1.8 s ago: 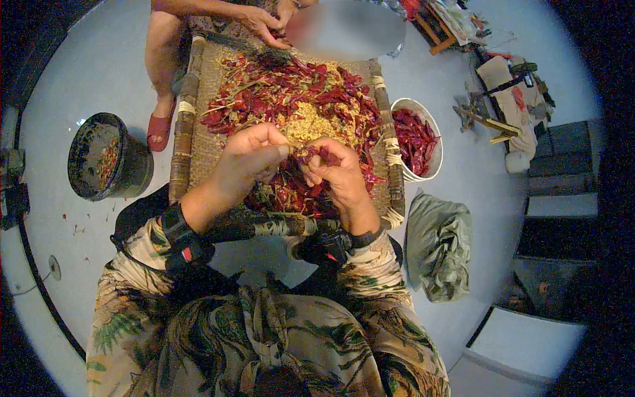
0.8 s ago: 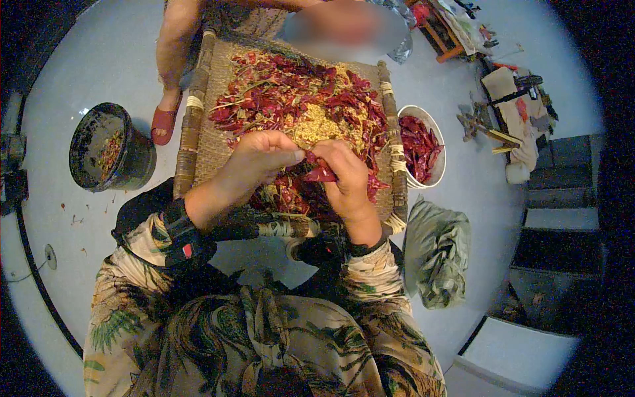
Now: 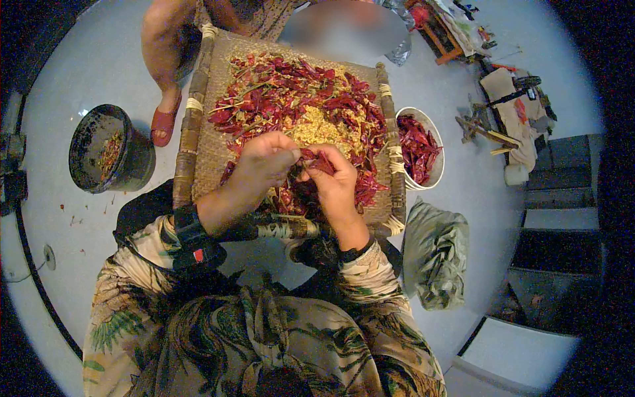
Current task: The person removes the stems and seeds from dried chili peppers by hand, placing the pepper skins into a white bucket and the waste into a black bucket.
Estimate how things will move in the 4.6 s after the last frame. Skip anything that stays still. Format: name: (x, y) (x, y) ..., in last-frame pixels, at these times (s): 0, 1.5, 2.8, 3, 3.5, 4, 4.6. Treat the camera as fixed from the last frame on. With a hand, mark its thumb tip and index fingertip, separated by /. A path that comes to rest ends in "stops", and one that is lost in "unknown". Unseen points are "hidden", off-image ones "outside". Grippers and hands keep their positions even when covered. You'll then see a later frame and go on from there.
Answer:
bunch of dried red chili peppers: (316, 163) (321, 165) (349, 160) (356, 170) (350, 160) (360, 160) (461, 178)
left hand: (295, 151)/(293, 154) (69, 141)/(68, 145) (321, 269)/(327, 259) (335, 272)/(343, 262) (326, 278)/(338, 264) (318, 273)/(334, 255) (256, 202)/(262, 187)
right hand: (307, 168)/(305, 152) (319, 146)/(316, 145) (348, 131)/(346, 124) (358, 139)/(352, 130) (358, 146)/(350, 142) (367, 131)/(360, 123) (466, 165)/(469, 162)

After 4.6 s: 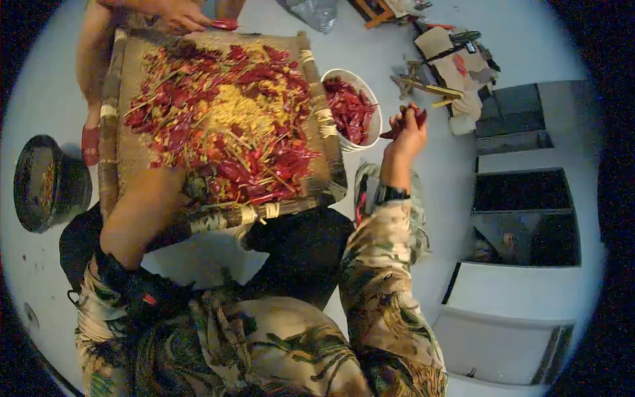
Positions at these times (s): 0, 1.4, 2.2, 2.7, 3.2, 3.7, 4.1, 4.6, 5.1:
handful of dried red chili peppers: hidden hidden (213, 143) (204, 145) (208, 156) (203, 153) (207, 153) (207, 147) (206, 155)
left hand: (178, 198)/(180, 180) (200, 191)/(198, 191) (202, 142)/(198, 129) (193, 143)/(188, 142) (197, 150)/(195, 145) (194, 148)/(190, 144) (198, 145)/(193, 149) (191, 148)/(190, 151) (196, 139)/(203, 139)
right hand: (408, 107)/(411, 104) (242, 179)/(247, 168) (217, 155)/(216, 143) (206, 161)/(212, 128) (202, 173)/(203, 139) (203, 164)/(205, 147) (209, 163)/(211, 151) (208, 168)/(207, 155) (203, 160)/(189, 163)

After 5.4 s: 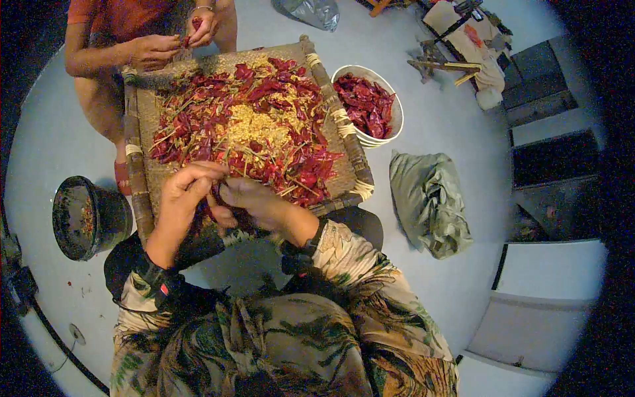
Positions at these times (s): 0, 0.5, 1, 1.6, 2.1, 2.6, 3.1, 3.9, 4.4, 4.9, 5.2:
handful of dried red chili peppers: (218, 193) (213, 202) (225, 188) (313, 130) (337, 150) (296, 138) (243, 125) (258, 162) (284, 133) (247, 164) (259, 173)
large dried red chili pepper: hidden hidden hidden hidden hidden hidden hidden hidden (199, 144) (232, 150) (248, 138)
left hand: (208, 180)/(216, 180) (208, 180)/(215, 184) (167, 154)/(175, 152) (192, 160)/(189, 161) (204, 160)/(204, 166) (190, 157)/(193, 160) (185, 154)/(189, 159) (207, 191)/(197, 184) (194, 162)/(190, 165) (212, 162)/(213, 165) (219, 160)/(220, 164)
right hand: (221, 187)/(218, 207) (211, 207)/(215, 214) (217, 195)/(213, 186) (294, 129)/(301, 127) (333, 153)/(341, 144) (305, 163)/(304, 154) (240, 126)/(252, 114) (244, 165)/(244, 157) (270, 132)/(270, 120) (227, 172)/(225, 161) (243, 148)/(239, 152)

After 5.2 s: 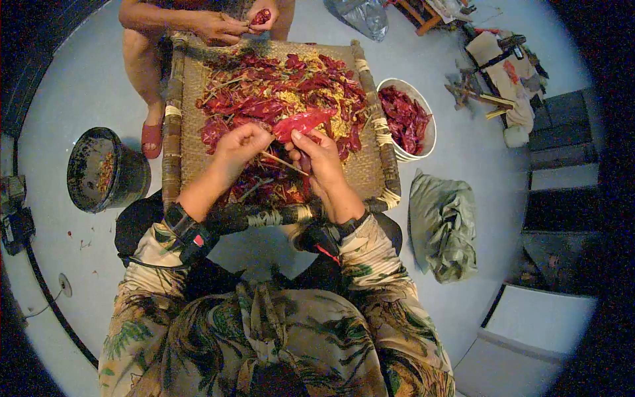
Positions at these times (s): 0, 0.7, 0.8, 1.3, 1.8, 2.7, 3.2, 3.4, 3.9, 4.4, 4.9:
handful of dried red chili peppers: (306, 159) (283, 141) (281, 144) (281, 147) (281, 157) (288, 156) (282, 147) (279, 149) (333, 147) (424, 117) hidden
large dried red chili pepper: (302, 123) (277, 137) (277, 140) (280, 145) (276, 156) (285, 154) (280, 147) (278, 149) hidden hidden hidden
chili stems and seed cores: hidden hidden hidden hidden (249, 184) (247, 186) (262, 177) (264, 178) (250, 149) (250, 147) (218, 134)
left hand: (269, 138)/(268, 142) (261, 146)/(257, 142) (264, 148)/(260, 143) (264, 152)/(262, 147) (266, 156)/(264, 158) (264, 151)/(262, 155) (263, 150)/(264, 152) (262, 148)/(261, 152) (244, 125)/(248, 126) (238, 131)/(247, 119) (218, 118)/(220, 120)
right hand: (295, 132)/(290, 135) (280, 144)/(287, 120) (274, 150)/(278, 128) (278, 152)/(281, 143) (278, 158)/(275, 154) (276, 160)/(276, 154) (282, 146)/(289, 143) (281, 145)/(289, 141) (340, 117)/(334, 120) (444, 105)/(433, 105) (302, 118)/(304, 111)

